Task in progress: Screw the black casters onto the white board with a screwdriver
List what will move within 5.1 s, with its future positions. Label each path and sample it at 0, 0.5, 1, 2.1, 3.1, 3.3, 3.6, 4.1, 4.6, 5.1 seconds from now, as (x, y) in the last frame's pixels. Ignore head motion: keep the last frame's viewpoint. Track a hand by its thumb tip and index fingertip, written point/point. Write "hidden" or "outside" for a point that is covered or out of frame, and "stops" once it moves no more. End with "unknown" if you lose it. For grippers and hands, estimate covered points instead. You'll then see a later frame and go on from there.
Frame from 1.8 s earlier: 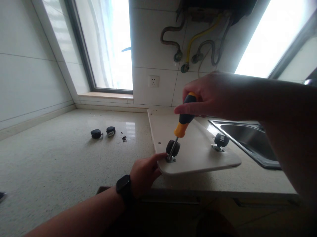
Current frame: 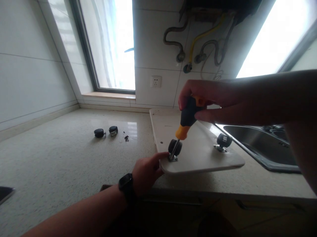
yellow and black screwdriver: (186, 122) (187, 123) (187, 124) hidden (187, 131) (188, 130) (188, 134) (232, 120) (240, 187) (250, 191)
white board: (192, 143) (192, 143) (192, 143) (191, 144) (191, 145) (191, 145) (192, 146) (190, 143) (192, 143) (201, 143)
left hand: (165, 167)/(168, 154) (164, 167)/(168, 154) (164, 167)/(168, 154) (164, 168)/(168, 156) (164, 170)/(168, 158) (165, 170)/(168, 158) (165, 171)/(169, 159) (167, 170)/(169, 155) (173, 178)/(176, 160) (201, 204)/(214, 171)
right hand: (187, 114)/(183, 109) (194, 116)/(179, 108) (190, 119)/(183, 112) unknown

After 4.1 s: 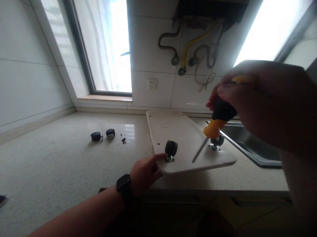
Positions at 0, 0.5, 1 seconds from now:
yellow and black screwdriver: (218, 120) (232, 183) (242, 186)
white board: (185, 144) (187, 143) (195, 142)
left hand: (164, 170)/(166, 156) (170, 178)/(172, 160) (197, 201)/(208, 169)
right hand: (214, 88)/(217, 97) (215, 179)/(215, 176) (228, 176)/(225, 165)

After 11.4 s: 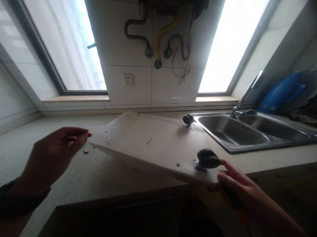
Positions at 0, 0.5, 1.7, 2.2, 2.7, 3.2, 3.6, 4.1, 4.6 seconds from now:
yellow and black screwdriver: (237, 205) (240, 170) (235, 167) (236, 166) (227, 144) (216, 112) (199, 117) (198, 118) (202, 118)
white board: (154, 142) (151, 140) (151, 140) (151, 140) (151, 140) (151, 140) (145, 140) stops
small screw: (90, 136) (187, 155) (195, 161) (192, 161) stops
left hand: (89, 137)/(88, 134) (186, 159)/(190, 157) (193, 165)/(198, 168) (186, 162)/(194, 160) (173, 200)/(177, 207) (173, 180)/(184, 195) (164, 186)/(169, 186) (162, 179)/(172, 174) (162, 179)/(172, 174)
right hand: (215, 168)/(210, 161) (220, 174)/(210, 148) (210, 168)/(205, 156) (210, 171)/(208, 158) unknown

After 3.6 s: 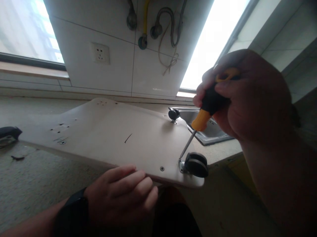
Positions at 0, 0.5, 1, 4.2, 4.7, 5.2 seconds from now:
yellow and black screwdriver: (206, 112) (203, 114) (207, 114) hidden (217, 111) (202, 111)
left hand: (149, 196)/(155, 194) (145, 186)/(159, 179) (146, 185)/(159, 178) (146, 167)/(147, 161) outside (151, 220)/(153, 220)
right hand: (211, 89)/(222, 77) (204, 91)/(212, 82) (210, 91)/(218, 80) unknown

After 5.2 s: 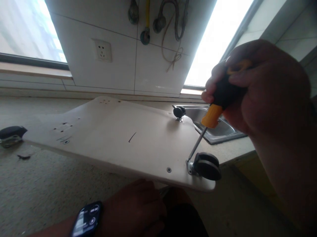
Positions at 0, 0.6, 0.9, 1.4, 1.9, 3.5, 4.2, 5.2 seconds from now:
yellow and black screwdriver: (216, 107) (216, 109) (216, 109) (218, 111) (214, 116) (225, 114) (225, 116) (225, 120)
left hand: (158, 223)/(161, 225) (156, 221)/(160, 222) (155, 218)/(160, 221) (157, 215)/(170, 202) (157, 211)/(170, 200) (152, 209)/(170, 190) (153, 206)/(167, 202) (151, 176)/(153, 155)
right hand: (222, 83)/(231, 66) (222, 85)/(232, 70) (232, 91)/(224, 71) (227, 88)/(214, 84) (216, 85)/(208, 94) (239, 92)/(216, 84) (221, 85)/(240, 95) (241, 111)/(221, 92)

